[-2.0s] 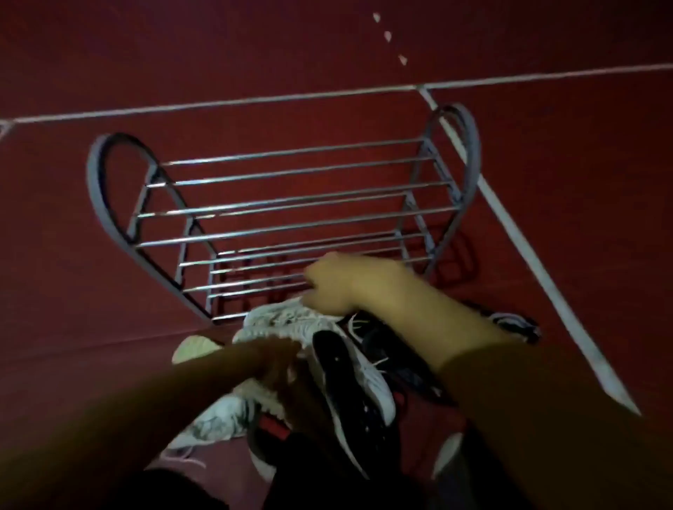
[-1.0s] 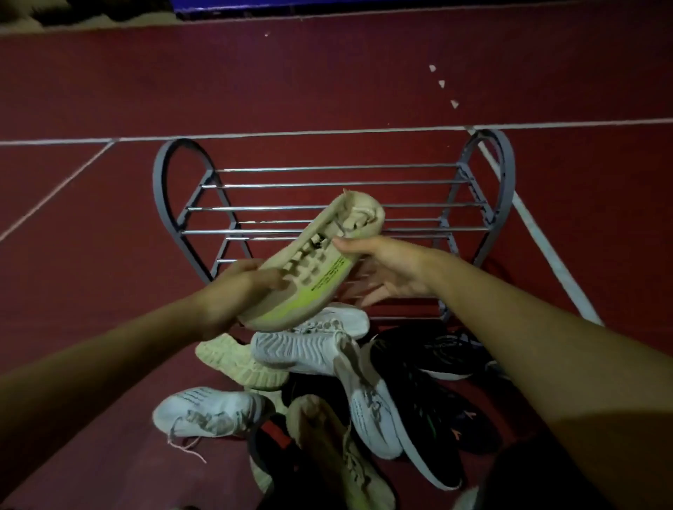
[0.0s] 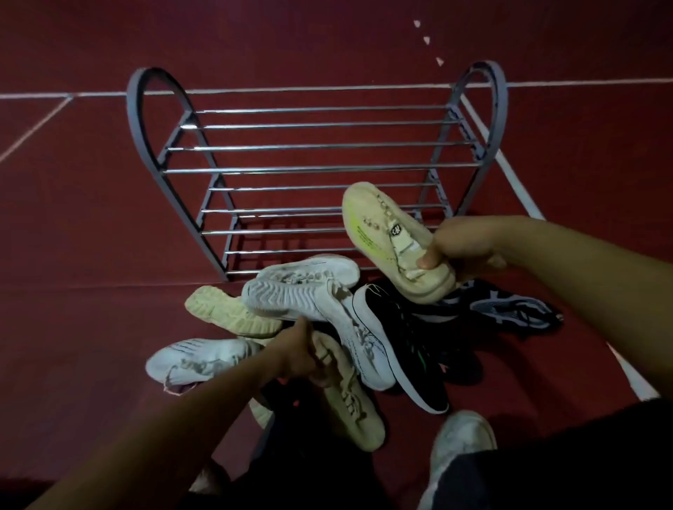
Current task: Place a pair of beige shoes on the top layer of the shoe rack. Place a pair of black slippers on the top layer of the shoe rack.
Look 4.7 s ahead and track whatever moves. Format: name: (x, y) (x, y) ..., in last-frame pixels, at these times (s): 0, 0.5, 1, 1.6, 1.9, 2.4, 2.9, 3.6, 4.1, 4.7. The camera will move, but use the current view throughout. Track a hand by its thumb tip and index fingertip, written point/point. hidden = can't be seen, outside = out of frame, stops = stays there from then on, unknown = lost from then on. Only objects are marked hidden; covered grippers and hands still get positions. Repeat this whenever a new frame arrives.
beige sneaker with neon green stripe: (396, 242) (380, 219) (420, 115) (430, 109) (324, 84) (233, 122) (215, 122) (209, 130) stops
beige sneaker with neon green stripe: (347, 391) (335, 261) (278, 171) (307, 110) (296, 131) (311, 116) (262, 119) (262, 127) stops
black slipper with red tab: (294, 408) (294, 408) (294, 408) (294, 408) (294, 408) (294, 408) (294, 408) (294, 408) (294, 408) (298, 354)
left hand: (325, 379)/(308, 339) (309, 236)/(289, 231) (207, 155)/(217, 160) (301, 115)/(295, 146) (246, 95)/(276, 145) (227, 138)/(224, 161) (211, 145)/(210, 158) (214, 208)/(213, 238) (294, 330)/(284, 326) (292, 332)/(285, 320)
right hand: (424, 267)/(414, 269) (397, 239)/(387, 240) (450, 110)/(427, 146) (445, 123)/(460, 130) (335, 81)/(339, 116) (292, 165)/(313, 124) (260, 162)/(262, 134) (335, 190)/(324, 185) (366, 261)/(359, 267) (364, 305)/(371, 316)

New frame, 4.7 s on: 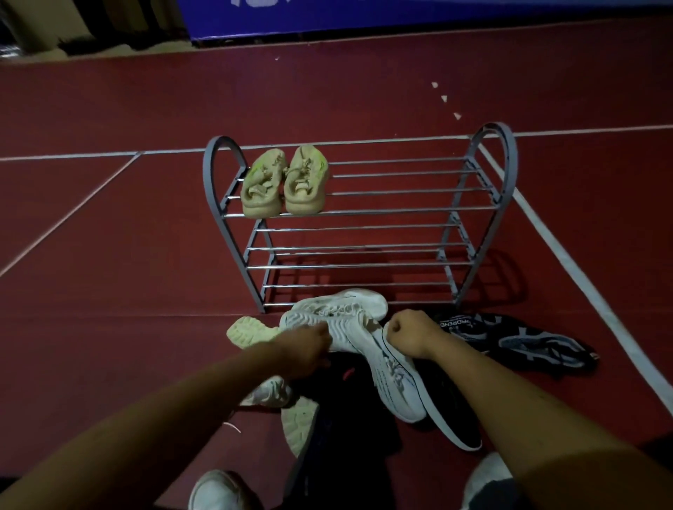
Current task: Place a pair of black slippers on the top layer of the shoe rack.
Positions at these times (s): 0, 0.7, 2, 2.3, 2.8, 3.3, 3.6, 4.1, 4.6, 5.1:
black slipper with red tab: (334, 381) (339, 298) (382, 369) (415, 359) (440, 367) (428, 357) (425, 379) (404, 403) (409, 396) (405, 359)
black slipper with red tab: (341, 376) (341, 376) (341, 376) (348, 379) (361, 370) (302, 327) (329, 403) (333, 412) (290, 378) (344, 361)
left hand: (328, 360)/(321, 349) (298, 277)/(290, 290) (313, 424)/(310, 412) (328, 373)/(321, 354) (343, 344)/(341, 346) (274, 302)/(279, 298) (358, 487)/(346, 454) (319, 419)/(339, 403) (282, 362)/(280, 380) (324, 359)/(335, 370)
right hand: (395, 336)/(402, 346) (410, 324)/(410, 339) (396, 373)/(406, 381) (440, 346)/(447, 349) (457, 356)/(452, 360) (445, 347)/(442, 354) (440, 362)/(440, 371) (422, 386)/(418, 385) (386, 425)/(417, 401) (403, 382)/(401, 375)

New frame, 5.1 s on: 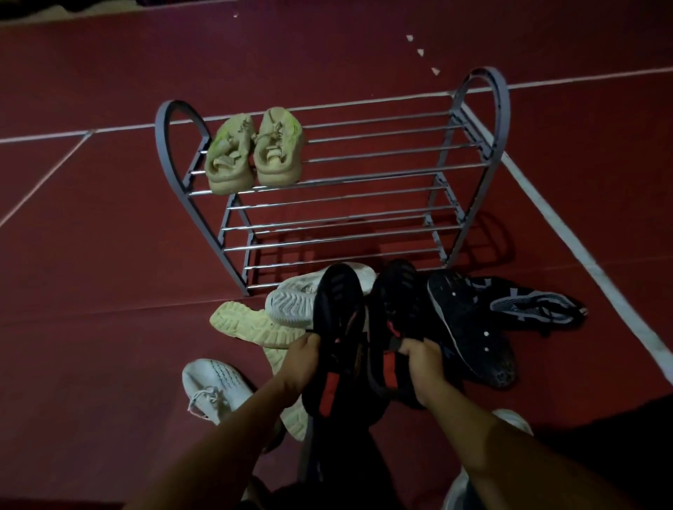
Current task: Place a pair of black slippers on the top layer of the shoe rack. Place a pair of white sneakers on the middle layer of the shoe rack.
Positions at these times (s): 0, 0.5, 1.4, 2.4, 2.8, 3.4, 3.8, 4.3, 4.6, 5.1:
black slipper with red tab: (400, 331) (347, 341) (342, 323) (345, 129) (337, 125) (333, 136) stops
black slipper with red tab: (336, 339) (364, 366) (358, 362) (387, 147) (389, 129) (426, 99) (380, 134) stops
white sneaker with green tag: (343, 334) (343, 334) (343, 334) (343, 334) (343, 334) (343, 334) (343, 334) (343, 334) (341, 340) (336, 303)
left hand: (316, 339)/(328, 350) (315, 337)/(331, 365) (327, 338)/(333, 348) (369, 151)/(327, 146) (354, 138)/(337, 139) (355, 165)/(327, 159) (316, 191)/(312, 185) (315, 364)/(289, 363) (345, 388)/(326, 385) (305, 283)/(309, 285)
right hand: (398, 354)/(396, 347) (352, 350)/(358, 353) (364, 330)/(363, 333) (375, 138)/(394, 128) (385, 143)/(403, 134) (425, 112)/(446, 118) (367, 167)/(383, 156) (363, 383)/(368, 377) (369, 398)/(370, 399) (347, 345)/(367, 285)

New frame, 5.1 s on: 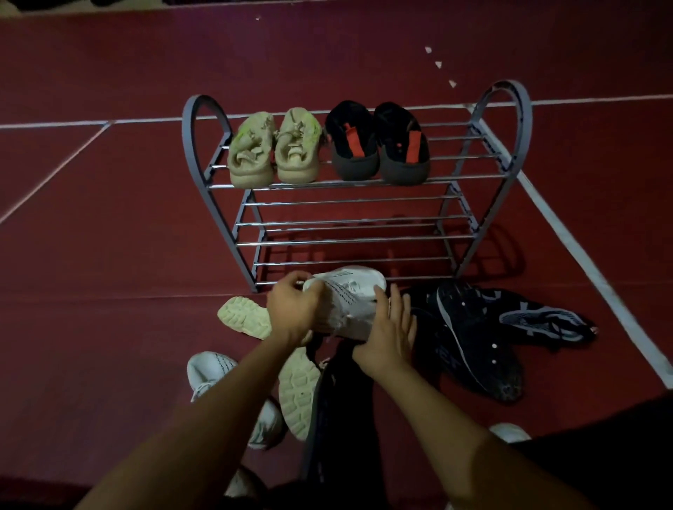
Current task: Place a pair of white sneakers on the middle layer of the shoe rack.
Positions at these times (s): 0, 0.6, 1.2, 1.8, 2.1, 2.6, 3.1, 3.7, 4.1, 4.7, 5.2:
white sneaker with green tag: (345, 305) (347, 376) (293, 342) (298, 340) (311, 379) (315, 387) (324, 364) (320, 335) (249, 363) (301, 313) (330, 343)
white canvas shoe: (334, 307) (334, 307) (331, 307) (358, 281) (371, 380) (370, 386) (367, 354) (360, 344) (340, 377) (338, 406) (338, 406)
left hand: (318, 282)/(321, 284) (351, 367)/(344, 369) (276, 334)/(284, 346) (279, 327)/(286, 332) (296, 360)/(297, 376) (328, 400)/(308, 391) (322, 383)/(316, 365) (312, 343)/(314, 345) (243, 374)/(241, 382) (290, 321)/(295, 321) (245, 383)/(226, 398)
right hand: (355, 347)/(378, 289) (339, 384)/(344, 385) (318, 304)/(313, 314) (343, 290)/(348, 278) (343, 395)/(374, 346) (382, 412)/(394, 417) (377, 381)/(388, 368) (365, 361)/(377, 351) (351, 376)/(359, 380) (325, 306)/(317, 320) (332, 351)/(337, 346)

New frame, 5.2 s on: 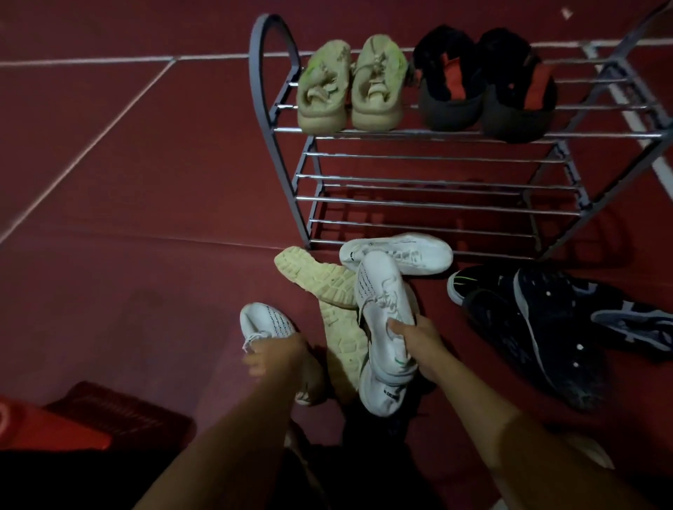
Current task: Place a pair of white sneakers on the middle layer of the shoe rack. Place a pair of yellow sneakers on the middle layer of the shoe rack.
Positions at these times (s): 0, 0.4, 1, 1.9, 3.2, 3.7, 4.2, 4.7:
white sneaker with green tag: (386, 315) (374, 311) (424, 320) (358, 179) (319, 176) stops
white sneaker with green tag: (276, 345) (292, 319) (398, 336) (471, 232) (363, 173) stops
pale yellow sneaker: (344, 347) (344, 347) (344, 347) (344, 347) (344, 347) (344, 347) (346, 341) (413, 308)
left hand: (294, 340)/(274, 350) (284, 328)/(284, 335) (424, 336)/(403, 335) (352, 180)/(365, 187) (327, 201)/(312, 186) (339, 251)/(323, 249) (351, 332)/(341, 340) (374, 301)/(377, 291)
right hand: (386, 323)/(391, 317) (375, 311)/(373, 319) (441, 307)/(412, 324) (459, 223)/(486, 207) (338, 197)/(384, 188) (373, 247)/(388, 232) (405, 317)/(412, 314) (491, 272)/(409, 298)

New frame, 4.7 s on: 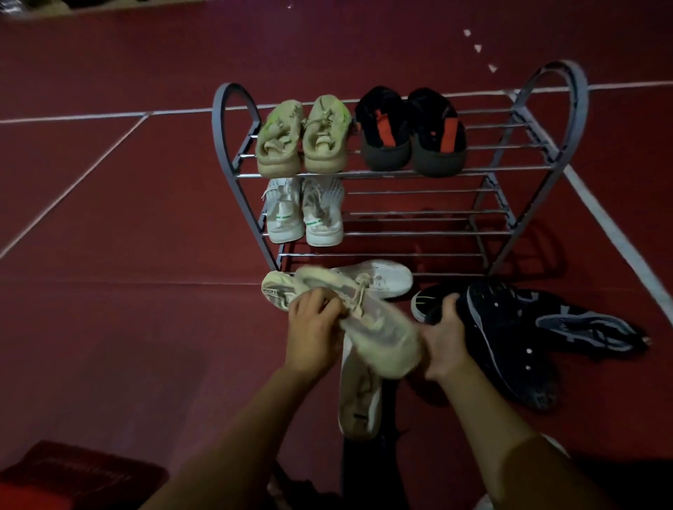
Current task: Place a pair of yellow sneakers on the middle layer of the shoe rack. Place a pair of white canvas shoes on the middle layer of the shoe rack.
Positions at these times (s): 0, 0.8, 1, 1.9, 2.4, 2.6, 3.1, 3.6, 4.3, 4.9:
white canvas shoe: (361, 384) (361, 384) (361, 384) (361, 384) (361, 384) (361, 384) (361, 384) (361, 384) (363, 372) (376, 365)
pale yellow sneaker: (360, 321) (384, 326) (374, 316) (443, 279) (470, 250) (468, 210) (420, 206) (409, 215) stops
pale yellow sneaker: (286, 291) (304, 295) (297, 314) (374, 259) (379, 202) (380, 210) (373, 207) (368, 209) stops
left hand: (338, 323)/(341, 313) (330, 311)/(318, 272) (316, 312)/(312, 300) (364, 225)/(356, 232) (419, 222)/(408, 217) (403, 252)/(405, 227) (379, 253)/(383, 227) (374, 251)/(376, 219) (357, 376)/(359, 398) (368, 377)/(367, 386)
right hand: (439, 288)/(372, 318) (381, 329)/(380, 326) (371, 321)/(371, 318) (442, 261)/(457, 275) (458, 232)/(472, 238) (474, 192)/(480, 197) (400, 228)/(430, 203) (396, 250)/(416, 223) (377, 378)/(381, 378) (390, 385)/(400, 371)

